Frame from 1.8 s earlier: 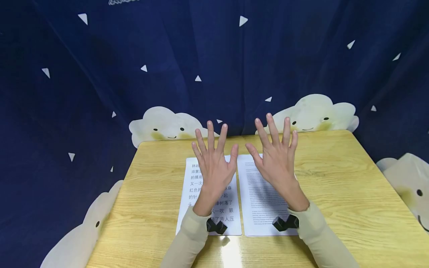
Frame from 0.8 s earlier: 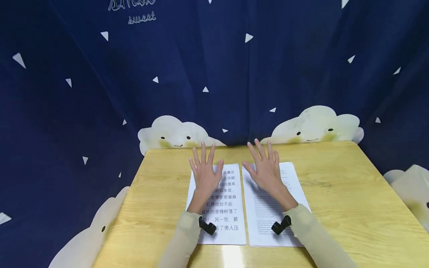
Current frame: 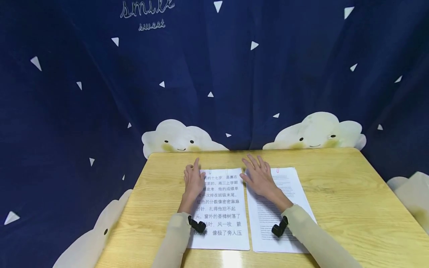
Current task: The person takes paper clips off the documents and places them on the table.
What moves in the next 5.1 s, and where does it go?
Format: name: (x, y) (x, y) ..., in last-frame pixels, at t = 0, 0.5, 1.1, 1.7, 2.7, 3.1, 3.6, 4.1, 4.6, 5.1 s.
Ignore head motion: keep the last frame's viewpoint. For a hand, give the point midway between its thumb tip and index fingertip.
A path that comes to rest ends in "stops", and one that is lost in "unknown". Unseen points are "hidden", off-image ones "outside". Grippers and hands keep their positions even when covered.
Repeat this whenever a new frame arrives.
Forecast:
document with large Chinese text: (219, 208) (219, 208) (217, 207) (218, 208) (241, 212) (245, 216) (247, 216) stops
yellow paper clip: hidden (227, 172) (224, 168) (227, 165) (248, 167) (252, 170) stops
green paper clip: (210, 172) (210, 172) (205, 169) (207, 165) (225, 168) (229, 170) (232, 171) stops
left hand: (203, 164) (205, 170) (200, 168) (203, 164) (220, 168) (224, 170) (226, 171) stops
right hand: (244, 166) (245, 164) (246, 163) (255, 154) (254, 157) (253, 166) (255, 168) stops

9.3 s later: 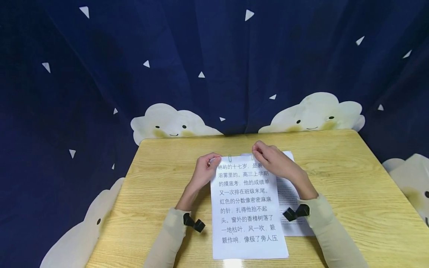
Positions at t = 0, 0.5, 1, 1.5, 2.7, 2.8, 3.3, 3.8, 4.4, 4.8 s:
yellow paper clip: (253, 157) (254, 157) (255, 155) (258, 155) (282, 153) (284, 152) (293, 151) (297, 150) (301, 152) (302, 153)
right hand: (254, 153) (255, 152) (255, 152) (258, 153) (283, 147) (285, 147) (293, 145) (299, 144) (303, 147) (304, 149)

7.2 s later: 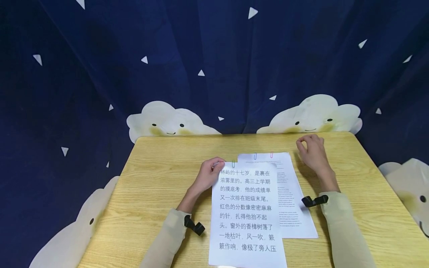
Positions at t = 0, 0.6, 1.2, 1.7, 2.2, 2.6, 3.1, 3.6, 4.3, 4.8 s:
document with large Chinese text: (246, 212) (247, 213) (248, 214) (249, 215) (251, 217) (252, 218) stops
green paper clip: (233, 165) (234, 165) (235, 166) (236, 166) (238, 168) (240, 168) stops
left hand: (228, 164) (228, 165) (230, 165) (231, 166) (233, 167) (234, 168) stops
right hand: (300, 142) (285, 140) (268, 148) (256, 157) (249, 162) (246, 165) stops

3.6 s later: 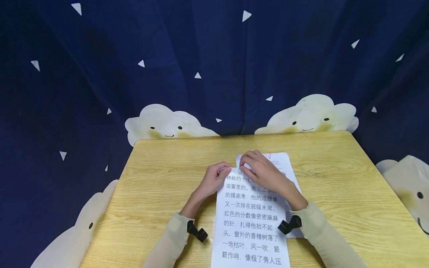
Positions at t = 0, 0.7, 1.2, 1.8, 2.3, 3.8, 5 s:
document with large Chinese text: (251, 220) (250, 221) (251, 221) (249, 220) (249, 218) (242, 212) (233, 206)
green paper clip: (240, 170) (240, 171) (241, 171) (240, 169) (243, 165) (266, 151) (301, 145)
left hand: (234, 169) (234, 170) (235, 170) (234, 169) (233, 168) (223, 164) (214, 160)
right hand: (242, 167) (242, 167) (243, 167) (243, 166) (246, 162) (269, 149) (303, 142)

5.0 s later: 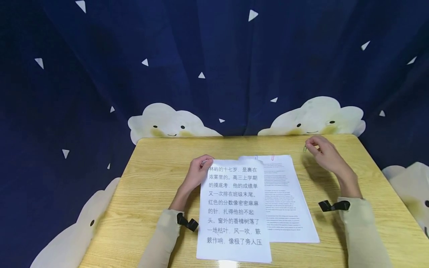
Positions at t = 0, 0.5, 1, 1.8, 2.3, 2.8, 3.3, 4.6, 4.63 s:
document with large Chinese text: (234, 208) (231, 206) (228, 205) (227, 206) (227, 205) (227, 205) (225, 203) (205, 190) (205, 190)
green paper clip: (305, 148) (308, 153) (309, 155) (309, 155) stops
left hand: (216, 161) (213, 160) (211, 159) (211, 160) (210, 159) (209, 159) (207, 158) (190, 153) (191, 152)
right hand: (308, 145) (312, 150) (312, 151) (312, 152) (310, 153) (311, 150) (308, 145) (299, 168) (299, 169)

